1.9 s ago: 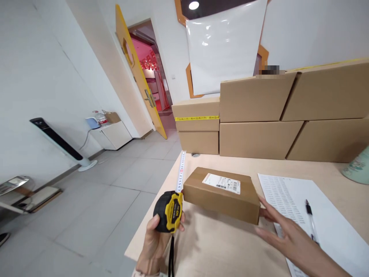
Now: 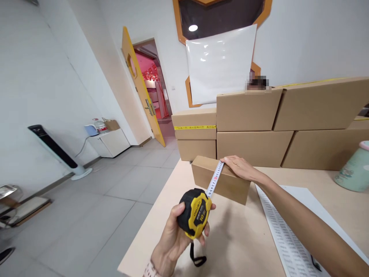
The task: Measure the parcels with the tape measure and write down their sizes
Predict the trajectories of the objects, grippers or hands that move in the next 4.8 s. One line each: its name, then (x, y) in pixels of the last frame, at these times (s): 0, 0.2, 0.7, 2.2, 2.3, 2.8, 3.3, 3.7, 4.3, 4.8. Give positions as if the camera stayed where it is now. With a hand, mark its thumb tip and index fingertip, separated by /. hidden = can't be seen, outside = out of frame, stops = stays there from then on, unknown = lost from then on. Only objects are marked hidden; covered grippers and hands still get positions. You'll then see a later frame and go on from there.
yellow and black tape measure: (194, 213) (194, 211) (194, 212) (227, 252) (226, 246) (224, 227) (220, 224) stops
small flat cardboard parcel with shipping label: (221, 179) (221, 179) (221, 179) (218, 171) stops
black and clear pen: (315, 262) (315, 262) (315, 262) (315, 262) (315, 262) outside (347, 222) (348, 225) (352, 224) (348, 225)
left hand: (184, 200)/(205, 197) (185, 198)/(206, 196) (185, 200)/(205, 197) (225, 263)/(225, 212) (223, 261)/(226, 210) (221, 237)/(227, 202) outside/(320, 258) outside/(315, 247) stops
right hand: (225, 158)/(219, 164) (225, 158)/(220, 166) (225, 158)/(221, 166) (290, 226)/(284, 225) (304, 220)/(306, 222) (336, 217)/(320, 205) (317, 207)/(306, 209) (300, 213)/(306, 217) (307, 221)/(319, 230) (306, 221)/(317, 231)

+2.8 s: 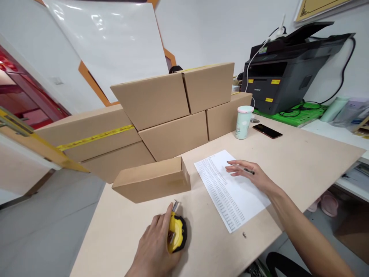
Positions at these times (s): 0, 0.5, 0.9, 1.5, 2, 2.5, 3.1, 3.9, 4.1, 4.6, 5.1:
left hand: (173, 249)/(172, 205) (251, 227)/(238, 200) (252, 218)/(235, 193) stops
right hand: (236, 169)/(229, 165) (228, 166)/(225, 170) (223, 176)/(227, 176) (228, 178)/(234, 180) stops

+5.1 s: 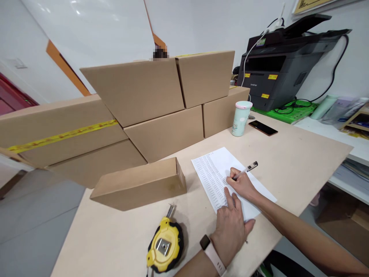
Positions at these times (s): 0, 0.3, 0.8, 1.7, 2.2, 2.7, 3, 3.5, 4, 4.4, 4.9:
yellow and black tape measure: (165, 245) (165, 245) (165, 245) (165, 245) (165, 245) (165, 245) (165, 245) (165, 245) (170, 250) (172, 250) outside
small flat cardboard parcel with shipping label: (141, 184) (141, 184) (141, 184) (141, 184) (141, 184) (141, 184) (141, 184) (141, 184) (141, 184) (141, 184) (146, 198)
black and clear pen: (244, 171) (245, 171) (245, 170) (245, 170) (244, 170) (244, 171) (247, 172) (229, 195) hidden hidden hidden
left hand: (251, 220)/(234, 194) (251, 221)/(234, 194) (251, 221)/(234, 194) (251, 221)/(234, 195) (251, 221)/(234, 194) (251, 221)/(235, 195) (251, 221)/(235, 194) (261, 230)/(240, 196) outside/(159, 245) outside/(162, 242) outside
right hand: (229, 179)/(234, 181) (229, 178)/(235, 180) (229, 178)/(235, 180) (230, 178)/(236, 180) (229, 178)/(235, 180) (229, 177)/(235, 180) (228, 174)/(234, 178) (236, 173)/(227, 170) (218, 184)/(214, 163) (154, 203)/(153, 175) (149, 200)/(143, 178)

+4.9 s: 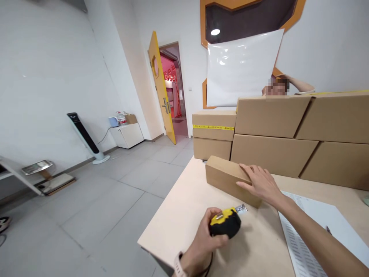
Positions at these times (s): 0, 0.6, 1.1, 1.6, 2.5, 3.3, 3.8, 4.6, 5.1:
yellow and black tape measure: (225, 223) (197, 209) (205, 186) (182, 183) (179, 185) (179, 185) (179, 185) (190, 210) (244, 255)
small flat cardboard parcel with shipping label: (233, 180) (230, 204) stops
left hand: (228, 240)/(222, 213) (189, 209)/(200, 206) (200, 183)/(204, 180) (179, 176)/(180, 180) (171, 176)/(177, 184) (171, 176)/(176, 186) (171, 176)/(177, 186) (181, 214)/(190, 195) outside/(250, 237)
right hand: (239, 182)/(239, 167) (254, 221)/(247, 211) (270, 183)/(268, 187) (263, 191)/(267, 199) (259, 196)/(260, 200) (259, 196)/(260, 202) (259, 197)/(261, 202) (286, 179)/(287, 181) (233, 178)/(232, 180)

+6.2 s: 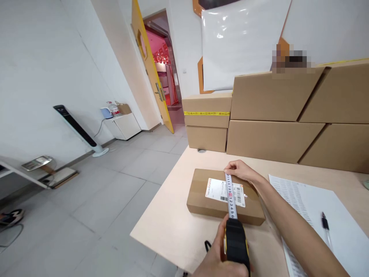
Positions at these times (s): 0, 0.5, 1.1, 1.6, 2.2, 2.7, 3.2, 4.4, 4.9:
yellow and black tape measure: (236, 243) (238, 244) (237, 243) (237, 243) (235, 242) (170, 222) (171, 193) hidden hidden
small flat cardboard parcel with shipping label: (225, 196) (225, 196) (225, 196) (225, 196) (225, 196) (225, 196) (227, 190) (238, 160) (239, 160)
left hand: outside/(231, 216) outside/(232, 213) (249, 276)/(229, 214) (248, 275)/(227, 212) (243, 267)/(226, 211) (172, 208)/(174, 194) (167, 191)/(171, 174) unknown
right hand: (224, 172)/(226, 173) (224, 172)/(226, 173) (224, 172)/(226, 173) (224, 172)/(226, 173) (224, 172)/(226, 174) (263, 181)/(255, 179) (259, 214)/(258, 192) (260, 170)/(262, 155) (256, 139)/(251, 145)

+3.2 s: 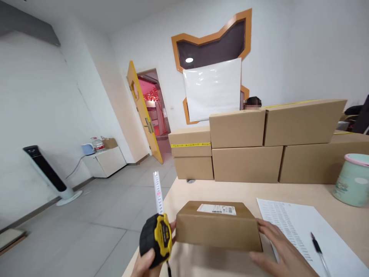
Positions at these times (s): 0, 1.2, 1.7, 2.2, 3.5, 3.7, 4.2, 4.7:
yellow and black tape measure: (156, 239) hidden hidden hidden (223, 221) (226, 223) (252, 262) (215, 237)
small flat cardboard parcel with shipping label: (217, 225) (225, 188) stops
black and clear pen: (320, 253) (320, 253) (320, 253) (320, 253) (320, 253) (320, 253) (320, 253) (319, 262)
right hand: (253, 249)/(248, 222) (246, 195)/(246, 179) (235, 165)/(233, 171) (224, 172)/(227, 174) (223, 171)/(227, 174) (228, 165)/(231, 170) (261, 228)/(260, 239) (315, 247)/(308, 242)

